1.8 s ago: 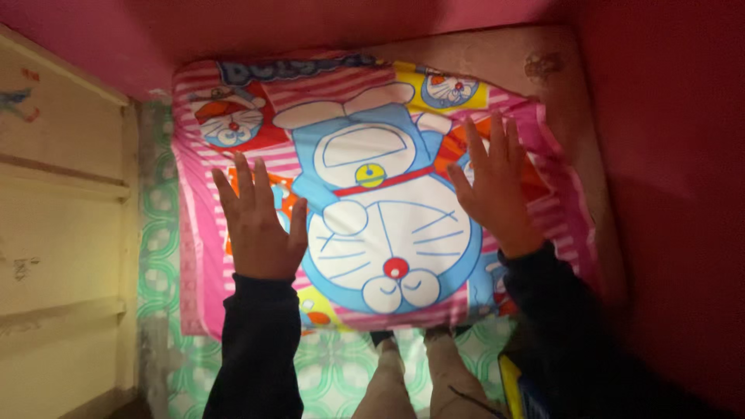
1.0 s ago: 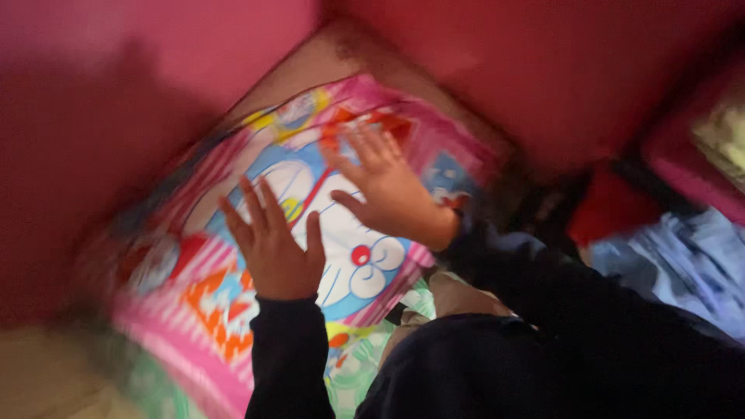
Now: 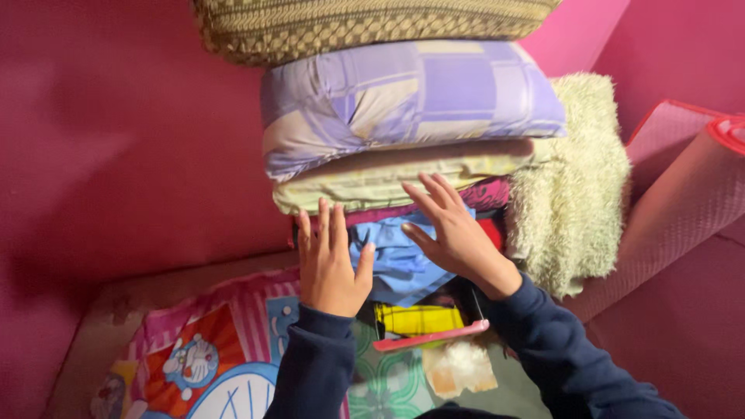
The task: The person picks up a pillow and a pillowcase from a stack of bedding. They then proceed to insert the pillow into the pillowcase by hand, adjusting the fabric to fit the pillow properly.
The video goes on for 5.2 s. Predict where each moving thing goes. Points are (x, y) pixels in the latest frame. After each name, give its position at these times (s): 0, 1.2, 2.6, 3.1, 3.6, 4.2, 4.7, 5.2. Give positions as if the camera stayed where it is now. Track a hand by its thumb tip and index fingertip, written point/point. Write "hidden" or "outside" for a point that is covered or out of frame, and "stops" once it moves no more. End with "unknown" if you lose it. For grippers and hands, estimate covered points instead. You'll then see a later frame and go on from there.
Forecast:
white bolster pillow: hidden outside hidden hidden (293, 86) (154, 331) outside outside
left hand: (369, 246)/(335, 205) outside unknown
right hand: (404, 229)/(407, 183) outside unknown

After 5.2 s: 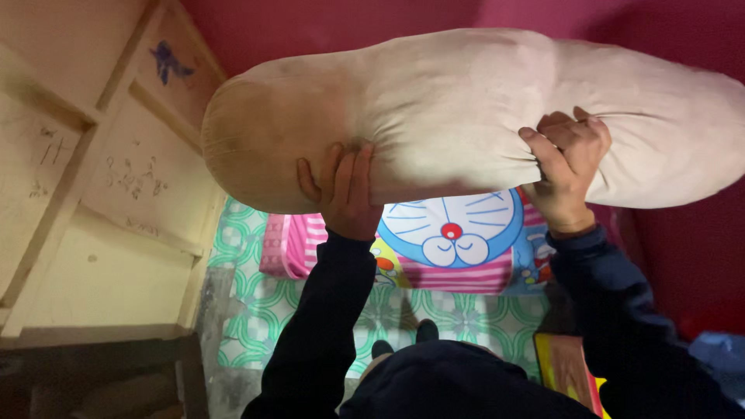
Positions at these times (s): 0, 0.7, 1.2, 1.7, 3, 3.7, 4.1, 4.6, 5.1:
white bolster pillow: (471, 119) (310, 167) (234, 158) (215, 101) (180, 77) (241, 27) (290, 18) (334, 38) (394, 34)
left hand: (374, 169)/(367, 147) (232, 215)/(224, 195) (153, 198)/(147, 180) (163, 146)/(130, 110) (163, 77)/(167, 49) (216, 11)/outside (255, 20)/outside (306, 36)/(322, 10) (347, 23)/(359, 10)
right hand: (526, 150)/(521, 133) (343, 179)/(331, 169) (273, 185)/(248, 163) (231, 123)/(208, 103) (180, 85)/(190, 39) (263, 31)/(261, 17) (295, 5)/outside (345, 23)/(344, 13) (393, 33)/(404, 23)

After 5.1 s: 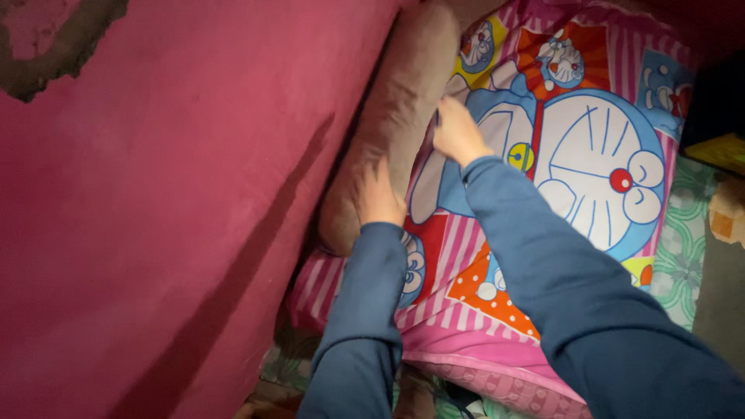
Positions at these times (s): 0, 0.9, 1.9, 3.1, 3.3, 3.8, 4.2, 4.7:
white bolster pillow: (393, 122) (425, 123) (388, 120) stops
left hand: (389, 191)/(381, 158) (378, 250)/(372, 224) (653, 312)/(645, 239) outside outside outside outside outside
right hand: (440, 123)/(438, 96) (394, 227)/(394, 209) outside outside outside outside outside outside

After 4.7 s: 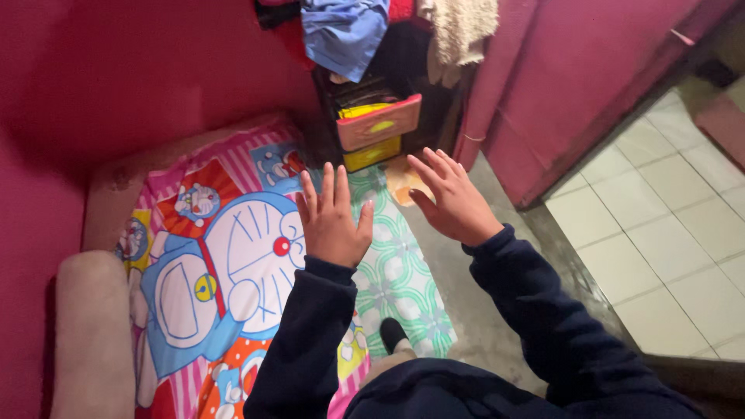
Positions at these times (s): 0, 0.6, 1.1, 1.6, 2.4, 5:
left hand: (369, 205)/(339, 169) (346, 104)/(317, 77) (350, 43)/(321, 24) outside outside unknown
right hand: (413, 195)/(412, 158) (384, 90)/(374, 55) (383, 23)/outside outside outside unknown

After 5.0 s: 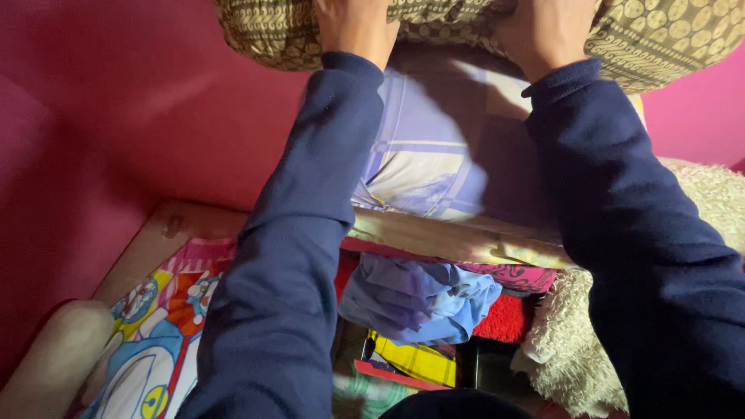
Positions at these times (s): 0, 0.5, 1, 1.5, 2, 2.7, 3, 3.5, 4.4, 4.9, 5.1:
brown patterned bolster pillow: hidden (350, 48) (140, 186) (4, 411) outside outside outside outside outside outside outside

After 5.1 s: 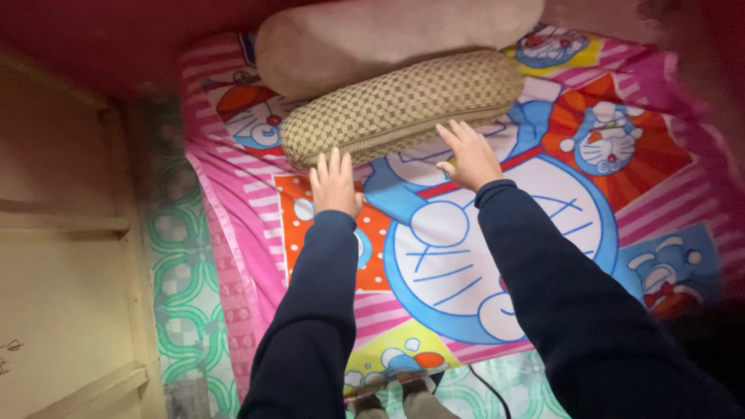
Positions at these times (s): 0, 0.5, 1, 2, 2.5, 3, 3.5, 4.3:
brown patterned bolster pillow: (402, 107) (409, 127) (417, 108) stops
left hand: (360, 194)/(347, 152) (368, 218)/(354, 182) (373, 231)/(352, 197) unknown
right hand: (440, 166)/(442, 123) (425, 182)/(428, 153) (416, 209)/(424, 178) unknown

